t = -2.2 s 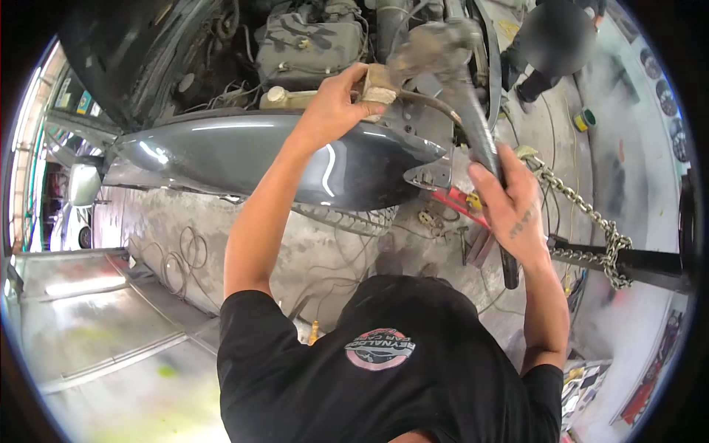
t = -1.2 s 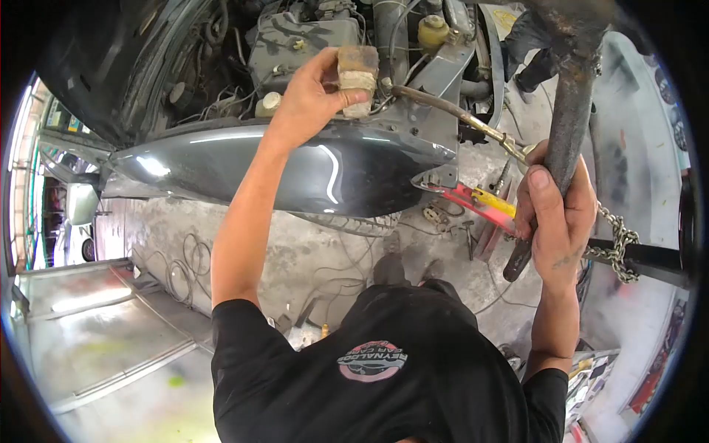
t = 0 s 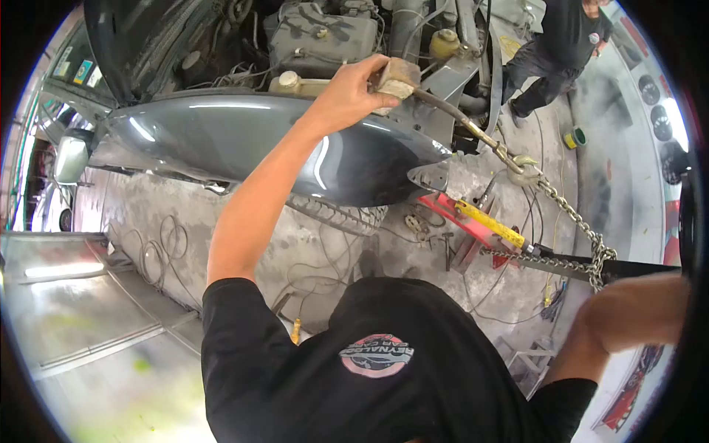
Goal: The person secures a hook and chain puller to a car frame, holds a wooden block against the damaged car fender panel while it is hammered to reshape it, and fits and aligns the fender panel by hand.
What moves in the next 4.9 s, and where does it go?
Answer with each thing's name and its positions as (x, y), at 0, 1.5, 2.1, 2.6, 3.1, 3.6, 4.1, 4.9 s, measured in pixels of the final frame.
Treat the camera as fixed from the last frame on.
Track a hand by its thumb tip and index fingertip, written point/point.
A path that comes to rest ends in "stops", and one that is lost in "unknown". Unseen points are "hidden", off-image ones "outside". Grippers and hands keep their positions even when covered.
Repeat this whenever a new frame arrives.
long-handled metal hammer: hidden (485, 91) (496, 124) (660, 159) (591, 172) (601, 255) (503, 225) (457, 287)
wooden block: (397, 82) (350, 72) (404, 86) (403, 86) (389, 85) (380, 77) (459, 218) (443, 305)
left hand: (400, 100)/(398, 72) (358, 87)/(358, 56) (403, 100)/(402, 69) (403, 101)/(402, 71) (395, 90)/(391, 61) (382, 80)/(370, 48) (457, 231)/(460, 209) (360, 126)/(360, 116)
right hand: (669, 208)/(664, 195) (478, 135)/(485, 141) (506, 156)/(509, 138) (608, 182)/(604, 176) (569, 187)/(564, 181) (575, 266)/(572, 270) (488, 246)/(492, 250) (448, 299)/(451, 300)

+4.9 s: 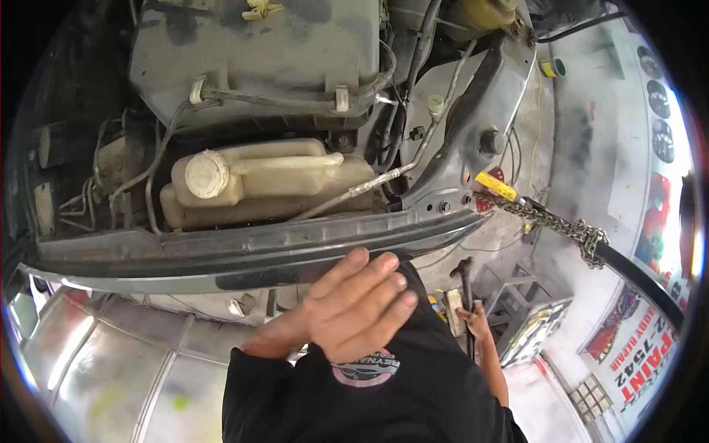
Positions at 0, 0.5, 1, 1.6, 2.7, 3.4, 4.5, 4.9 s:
long-handled metal hammer: (469, 301) (468, 307) (459, 292) (458, 277) (406, 221) (402, 204) stops
wooden block: (454, 311) (452, 310) (446, 294) hidden (400, 225) hidden hidden hidden
left hand: (409, 298)/(412, 292) (414, 295)/(421, 281) (419, 289)/(427, 276) (436, 236)/(424, 209) (400, 204)/(383, 203) (325, 192)/(331, 199) (449, 221)/(440, 192) (438, 233)/(451, 217)
right hand: (459, 307)/(460, 303) (456, 310)/(461, 304) (449, 296)/(458, 289) (454, 288)/(462, 284) (401, 218)/(401, 221) (391, 220)/(399, 214) (447, 268)/(443, 267) (450, 259)/(444, 257)

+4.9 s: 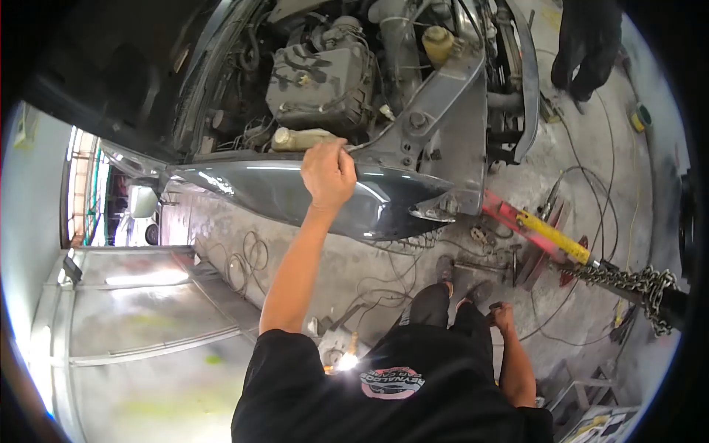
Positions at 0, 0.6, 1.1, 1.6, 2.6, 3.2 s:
left hand: (341, 148)/(344, 138) (312, 152)/(316, 145) (342, 157)/(344, 147) (368, 162)/(362, 148) (562, 290)/(558, 279) (643, 349)/(642, 342)
right hand: (495, 306)/(491, 304) (495, 270)/(493, 271) (483, 237)/(481, 237) (522, 336)/(519, 334) (587, 416)/(586, 413) (585, 434)/(585, 436)

